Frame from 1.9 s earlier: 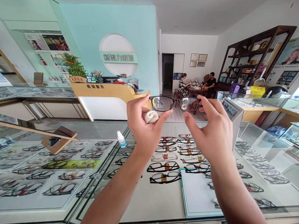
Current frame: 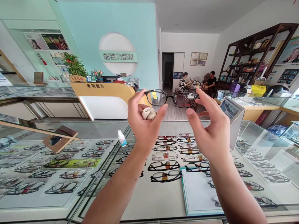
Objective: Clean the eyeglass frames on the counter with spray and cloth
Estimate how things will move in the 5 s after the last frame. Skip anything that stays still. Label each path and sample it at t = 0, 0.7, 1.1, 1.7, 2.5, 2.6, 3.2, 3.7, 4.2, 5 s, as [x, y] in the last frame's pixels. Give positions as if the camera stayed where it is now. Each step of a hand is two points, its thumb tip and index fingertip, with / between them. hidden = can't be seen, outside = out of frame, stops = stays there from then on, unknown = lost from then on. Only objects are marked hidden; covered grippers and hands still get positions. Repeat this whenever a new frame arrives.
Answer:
black-framed eyeglasses: [171, 98] [174, 101] [177, 102] [183, 109] [182, 110] [182, 110] [182, 111] [181, 112] [181, 112] [175, 106]
cream cleaning cloth: [149, 113] [150, 115] [152, 114] [160, 116] stops
left hand: [166, 106]/[145, 90] [169, 109]/[147, 89] [171, 109]/[151, 90] [177, 114]/[164, 96] [178, 116]/[167, 98] [179, 116]/[166, 97] [180, 119]/[167, 98] [180, 119]/[167, 98] [179, 119]/[166, 98] [179, 111]/[174, 113]
right hand: [190, 111]/[193, 88] [206, 102]/[197, 93] [207, 101]/[196, 94] [188, 111]/[183, 112] [186, 111]/[182, 115] [186, 111]/[182, 114] [185, 112]/[184, 116] [184, 113]/[182, 116] [181, 113]/[181, 117] [176, 113]/[169, 111]

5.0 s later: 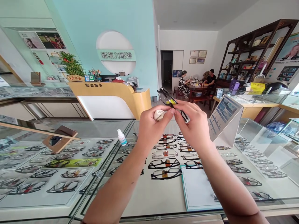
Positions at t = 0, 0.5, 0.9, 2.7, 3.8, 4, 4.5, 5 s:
black-framed eyeglasses: [174, 105] [165, 109] [153, 133] [150, 121] [169, 132] [169, 132] [170, 134] [172, 132]
cream cleaning cloth: [159, 114] [149, 113] [147, 128] [144, 122] [161, 137] [161, 138] [162, 139] [164, 136]
left hand: [178, 109]/[173, 112] [163, 113]/[159, 115] [150, 136]/[150, 134] [150, 122]/[147, 124] [167, 134]/[166, 135] [168, 135]/[166, 137] [169, 135]/[167, 137] [170, 134]/[169, 135]
right hand: [175, 111]/[168, 110] [172, 120]/[172, 125] [173, 120]/[202, 131] [172, 124]/[199, 133] [171, 136]/[173, 139] [171, 137]/[173, 140] [172, 136]/[174, 140] [184, 145]/[183, 142]

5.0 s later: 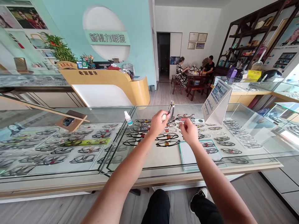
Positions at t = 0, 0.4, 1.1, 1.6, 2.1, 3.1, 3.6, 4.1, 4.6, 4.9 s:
black-framed eyeglasses: [171, 113] [171, 113] [182, 112] [182, 112] [174, 114] [159, 111] [158, 110] [148, 107] [161, 111] [169, 109]
cream cleaning cloth: [164, 117] [163, 118] [173, 119] [172, 121] [161, 118] [144, 113] [144, 112] [138, 110] [146, 112] [143, 111]
left hand: [169, 114]/[168, 116] [170, 114]/[169, 115] [181, 114]/[180, 115] [180, 115]/[180, 116] [172, 114]/[172, 116] [157, 111]/[157, 114] [156, 112]/[157, 115] [148, 108]/[149, 110] [160, 114]/[159, 115] [153, 114]/[153, 114]
right hand: [181, 123]/[180, 122] [188, 137]/[188, 138] [192, 136]/[191, 138] [190, 137]/[189, 139] [180, 124]/[179, 123] [162, 114]/[163, 111] [168, 116]/[172, 103] [162, 119]/[164, 124] [158, 120]/[157, 118] [163, 114]/[162, 113]

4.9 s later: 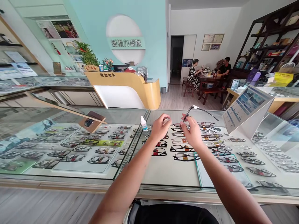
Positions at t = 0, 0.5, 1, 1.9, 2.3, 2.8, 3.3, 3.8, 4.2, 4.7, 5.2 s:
black-framed eyeglasses: [188, 116] [188, 118] [186, 120] [180, 120] [179, 122] [178, 119] [174, 123] [174, 124] [183, 118] stops
cream cleaning cloth: [165, 121] [160, 132] [162, 131] stops
small white spray bottle with blue label: [144, 124] [144, 124] [142, 121] [152, 117] [159, 119] [160, 121] [163, 125] [166, 125] [173, 131] [144, 115] [143, 121]
left hand: [170, 120]/[170, 120] [164, 129]/[161, 132] [147, 122]/[138, 115] [156, 117]/[152, 112] [162, 119]/[159, 115] [156, 112]/[162, 123] [162, 116]/[165, 127] [166, 118]/[167, 129] [173, 126]/[170, 135] [147, 118]/[146, 116] [144, 124]/[142, 120]
right hand: [181, 122]/[180, 120] [182, 123]/[181, 121] [180, 125]/[179, 120] [174, 128]/[173, 122] [173, 129]/[170, 124] [174, 127]/[171, 129] [173, 129]/[170, 135] [173, 130]/[168, 136] [182, 122]/[175, 124] stops

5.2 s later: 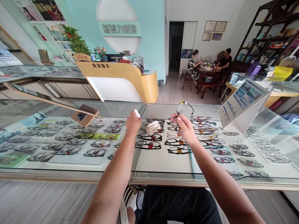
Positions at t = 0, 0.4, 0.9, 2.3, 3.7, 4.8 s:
black-framed eyeglasses: [179, 113] [180, 113] [179, 113] [171, 119] [167, 122] [167, 122]
cream cleaning cloth: [153, 128] [153, 128] [155, 126] [168, 113] [170, 115] [168, 115]
left hand: [140, 118]/[137, 114] [149, 113]/[149, 112] [156, 127]/[154, 127] [164, 114]/[162, 116] [164, 111]/[164, 123] [160, 110]/[166, 118]
right hand: [178, 116]/[171, 119] [178, 116]/[172, 119] [177, 116]/[171, 118] [171, 120]/[165, 126] [167, 124]/[163, 133] [167, 124]/[164, 131]

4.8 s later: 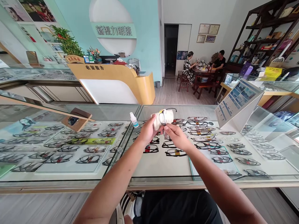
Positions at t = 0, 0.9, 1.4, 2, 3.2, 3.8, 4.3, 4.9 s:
black-framed eyeglasses: [164, 124] [170, 120] [165, 123] [165, 124] [166, 124] [165, 124] [162, 126] [167, 123]
left hand: [156, 113]/[163, 120] [158, 115]/[165, 115] [158, 115]/[161, 112] [162, 116]/[158, 121] [168, 120]/[167, 123] [168, 121]/[166, 126] [162, 116]/[165, 126] [165, 121]/[167, 117]
right hand: [164, 126]/[161, 134] [169, 120]/[165, 128] [164, 125]/[160, 132] [164, 125]/[161, 134] [167, 125]/[164, 134] [165, 127]/[164, 137] [163, 128]/[160, 139] [167, 124]/[163, 134]

